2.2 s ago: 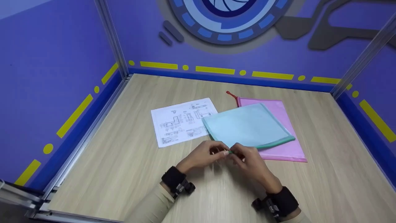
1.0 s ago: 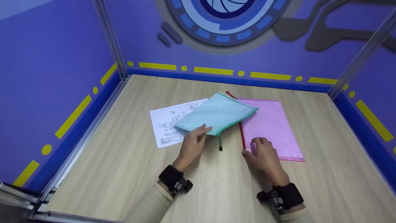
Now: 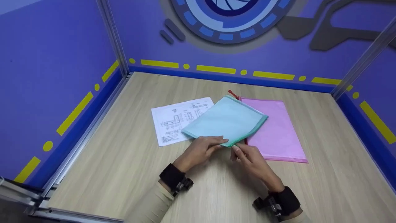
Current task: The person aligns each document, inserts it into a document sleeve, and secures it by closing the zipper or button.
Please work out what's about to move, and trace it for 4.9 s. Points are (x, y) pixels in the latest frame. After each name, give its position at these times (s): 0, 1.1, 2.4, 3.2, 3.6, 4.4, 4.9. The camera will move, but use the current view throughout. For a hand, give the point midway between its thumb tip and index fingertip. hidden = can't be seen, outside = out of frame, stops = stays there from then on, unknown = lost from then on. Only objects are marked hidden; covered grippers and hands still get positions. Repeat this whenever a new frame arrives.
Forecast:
light green zippered document sleeve: (225, 121) (229, 121) (232, 119) (232, 141) (238, 145) (273, 149) (275, 146)
white printed document with technical drawings: (184, 121) (184, 121) (184, 121) (184, 121) (184, 121) (191, 126) (209, 111)
left hand: (227, 146) (225, 140) (197, 122) (197, 127) (203, 128) (193, 140) (191, 122)
right hand: (234, 155) (241, 148) (264, 137) (234, 151) (227, 157) (248, 152) (260, 144)

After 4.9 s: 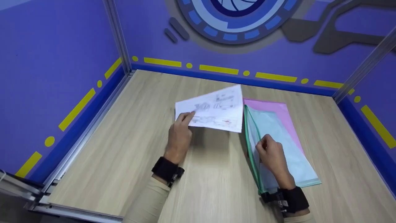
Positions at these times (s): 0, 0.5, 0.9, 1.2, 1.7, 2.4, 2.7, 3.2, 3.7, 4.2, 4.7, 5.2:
light green zippered document sleeve: (277, 147) (281, 156) (279, 154) (276, 154) (271, 155) (258, 157) (251, 159) (251, 157) (252, 156) (222, 125) (213, 120) (215, 122)
white printed document with technical drawings: (212, 110) (231, 130) (223, 139) (226, 141) (230, 139) (240, 152) (246, 158) (248, 157) (248, 155) (221, 124) (213, 118) (215, 122)
left hand: (194, 122) (215, 135) (211, 142) (214, 143) (219, 144) (235, 159) (236, 165) (232, 155) (229, 153) (214, 133) (206, 126) (237, 157)
right hand: (262, 145) (263, 138) (262, 138) (254, 139) (252, 138) (236, 142) (233, 144) (238, 141) (242, 140) (231, 151) (238, 146) (236, 147)

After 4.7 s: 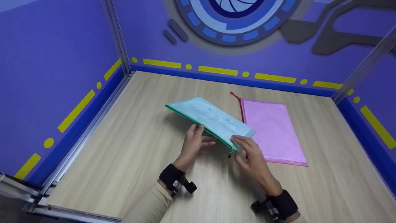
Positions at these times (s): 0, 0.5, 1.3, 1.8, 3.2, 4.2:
left hand: (205, 127) (236, 158) (228, 152) (225, 148) (219, 144) (217, 141)
right hand: (237, 147) (235, 148) (237, 149) (239, 148) (244, 144) (249, 142)

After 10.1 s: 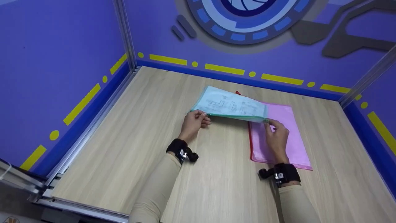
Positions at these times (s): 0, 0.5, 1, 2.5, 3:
light green zippered document sleeve: (230, 105) (231, 105) (236, 105) (240, 113) hidden
white printed document with technical drawings: (230, 105) (231, 105) (236, 105) (240, 111) hidden
left hand: (209, 117) (209, 117) (205, 115) (195, 105) unknown
right hand: (267, 123) (269, 124) (274, 124) (241, 122) unknown

